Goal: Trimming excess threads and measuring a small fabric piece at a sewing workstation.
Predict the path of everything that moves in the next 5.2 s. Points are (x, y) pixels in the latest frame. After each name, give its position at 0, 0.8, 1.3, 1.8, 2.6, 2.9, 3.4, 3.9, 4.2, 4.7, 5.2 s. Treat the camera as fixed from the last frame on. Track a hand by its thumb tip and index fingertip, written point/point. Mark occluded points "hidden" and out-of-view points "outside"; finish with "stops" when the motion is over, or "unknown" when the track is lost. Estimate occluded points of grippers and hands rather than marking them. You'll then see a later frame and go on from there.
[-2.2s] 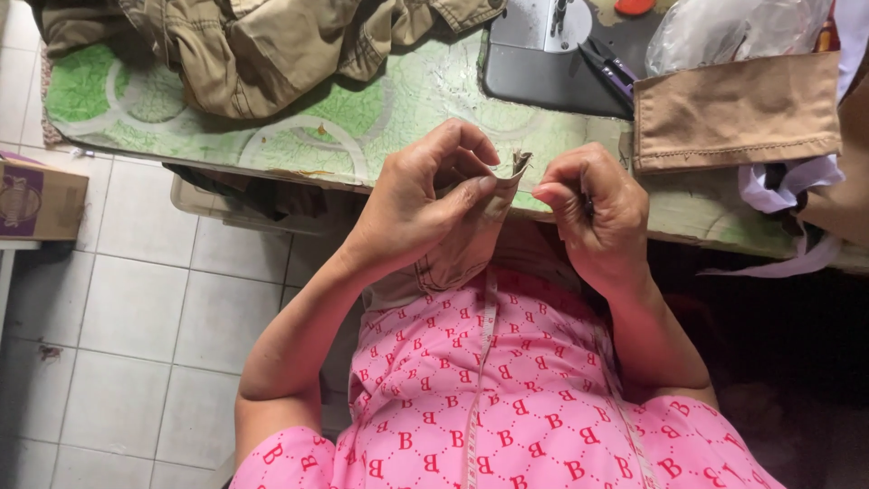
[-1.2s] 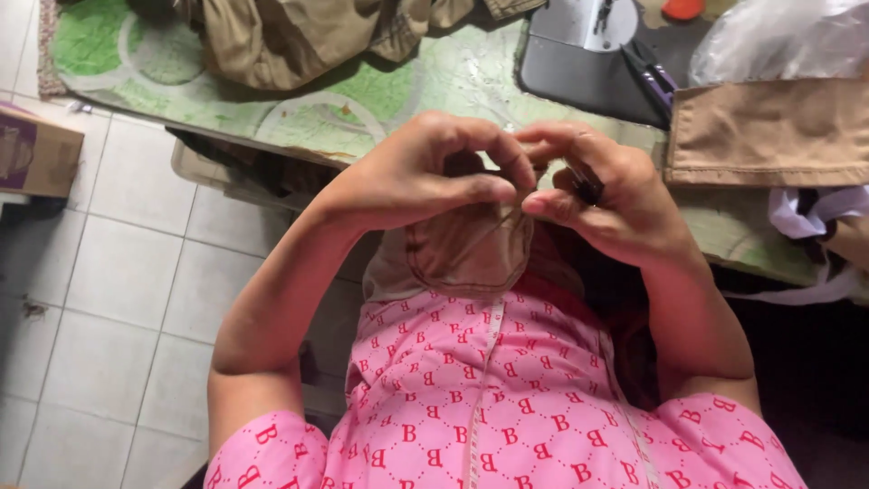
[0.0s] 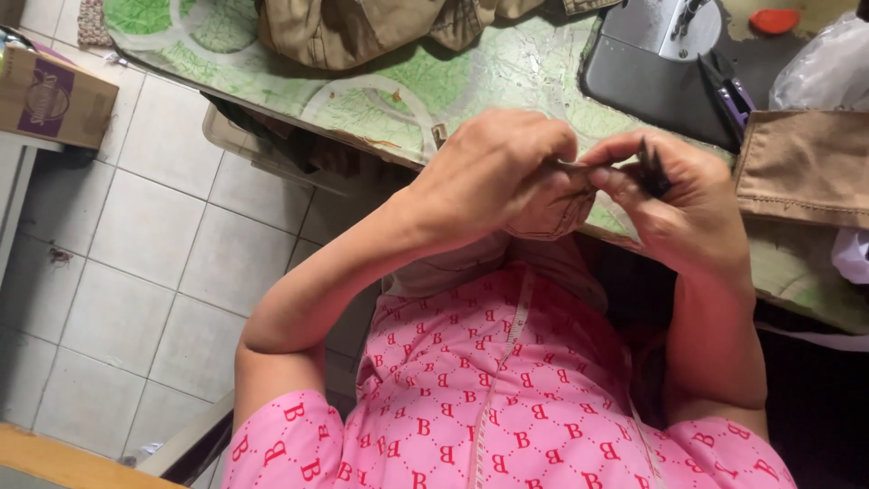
small khaki fabric pocket flap: (550, 206) (540, 189) (533, 192) (530, 190) (546, 199) (541, 196) (535, 211) (540, 213) (570, 201) (576, 199) (569, 205)
dark thread snips: (653, 170) (717, 162) (592, 165) (590, 162) (624, 136) (623, 180) (584, 182) (633, 186) (656, 189) (594, 209) (585, 202)
left hand: (575, 179)/(557, 163) (551, 133)/(551, 112) (549, 128)/(556, 99) (552, 130)/(555, 98) (568, 141)/(567, 113) (560, 137)/(559, 107) (559, 151)/(571, 115) (552, 189)/(562, 167) (565, 171)/(557, 176) (556, 206)/(558, 206) (558, 208)/(548, 214)
right hand: (592, 173)/(589, 162) (672, 131)/(678, 147) (576, 167)/(581, 154) (573, 163)/(575, 150) (612, 141)/(618, 140) (574, 158)/(590, 156) (564, 173)/(579, 166) (586, 172)/(587, 170) (612, 158)/(632, 144) (573, 206)/(582, 199) (570, 201)/(575, 192)

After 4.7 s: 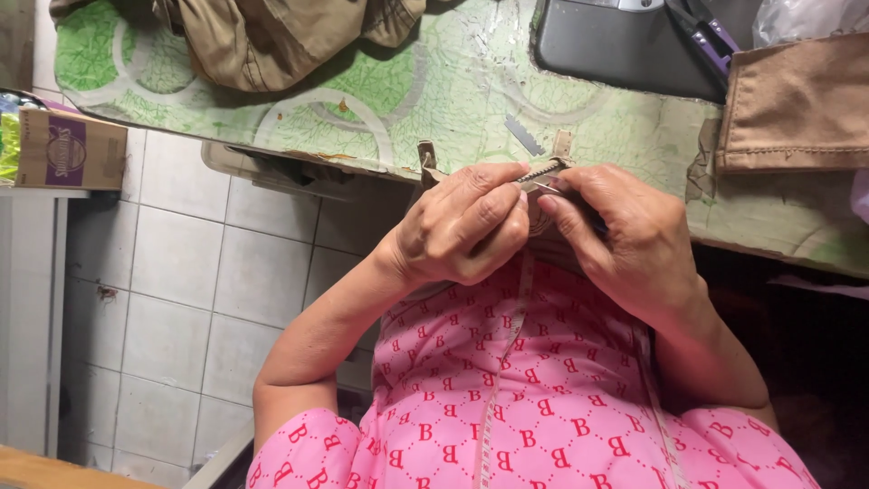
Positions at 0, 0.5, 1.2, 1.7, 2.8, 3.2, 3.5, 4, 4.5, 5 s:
small khaki fabric pocket flap: (538, 197) (532, 204) (535, 225) (540, 209) (538, 221) (541, 223) (520, 252) (510, 208) (542, 173) (526, 166)
dark thread snips: (570, 198) (561, 191) (581, 198) (626, 187) (618, 191) (629, 188) (623, 196) (617, 167) (651, 108) (594, 113)
left hand: (517, 208)/(522, 206) (519, 210)/(514, 216) (535, 210)/(513, 223) (530, 204)/(509, 219) (546, 208)/(517, 224) (531, 212)/(499, 226) (529, 216)/(499, 221) (518, 172)/(500, 154) (557, 111)/(560, 87) (541, 89)/(555, 81)
right hand: (548, 199)/(556, 189) (545, 193)/(550, 181) (544, 177)/(551, 180) (573, 168)/(577, 167) (549, 213)/(546, 180) (558, 190)/(573, 192) (567, 214)/(570, 215) (539, 193)/(542, 144) (593, 101)/(592, 94) (576, 113)/(580, 100)

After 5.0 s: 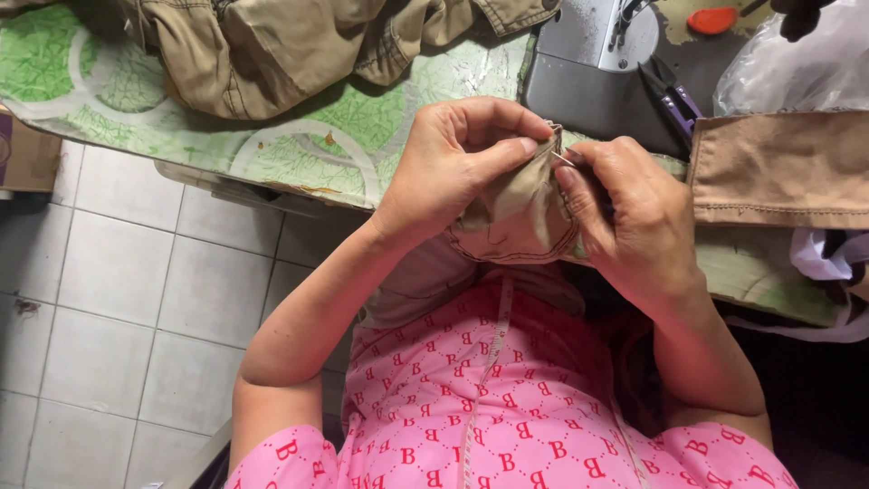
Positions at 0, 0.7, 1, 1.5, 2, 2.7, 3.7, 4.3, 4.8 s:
small khaki fabric pocket flap: (516, 215) (516, 215) (514, 220) (511, 220) (513, 225) (542, 242) (439, 272) (446, 275) (457, 272)
dark thread snips: (581, 168) (567, 166) (573, 174) (567, 172) (597, 188) (633, 183) (655, 215) (587, 199) (587, 197)
left hand: (533, 144)/(547, 136) (537, 148)/(550, 143) (533, 148)/(545, 142) (529, 150)/(541, 144) (529, 155)/(538, 149) (539, 183)/(554, 183) (478, 191)/(504, 194) (523, 209)/(515, 182) (533, 224)/(530, 193)
right hand: (564, 167)/(568, 155) (559, 170)/(559, 155) (555, 176)/(553, 163) (550, 174)/(549, 163) (567, 177)/(571, 171) (617, 156)/(627, 176) (613, 192)/(623, 195) (532, 211)/(544, 201) (529, 221)/(555, 217)

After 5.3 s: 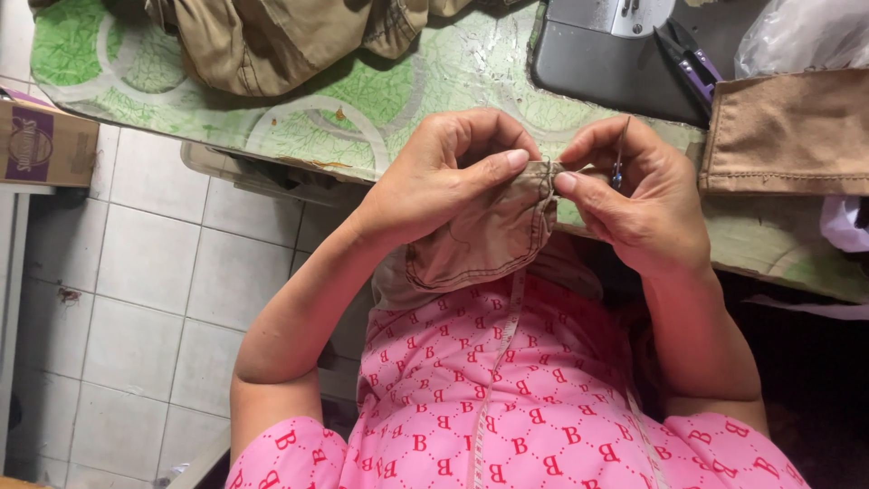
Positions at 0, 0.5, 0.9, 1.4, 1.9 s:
small khaki fabric pocket flap: (486, 234) (526, 211) (550, 171) (548, 174) (558, 181)
dark thread snips: (618, 163) (613, 184) (613, 194) (580, 202) (600, 198)
left hand: (526, 155)/(536, 162) (541, 170)/(544, 159) (545, 187)/(546, 190) (538, 200)/(538, 204) (541, 194)/(537, 201)
right hand: (558, 176)/(573, 161) (568, 164)/(559, 156) (582, 199)/(590, 183) (557, 200)/(560, 189) (559, 204)/(578, 197)

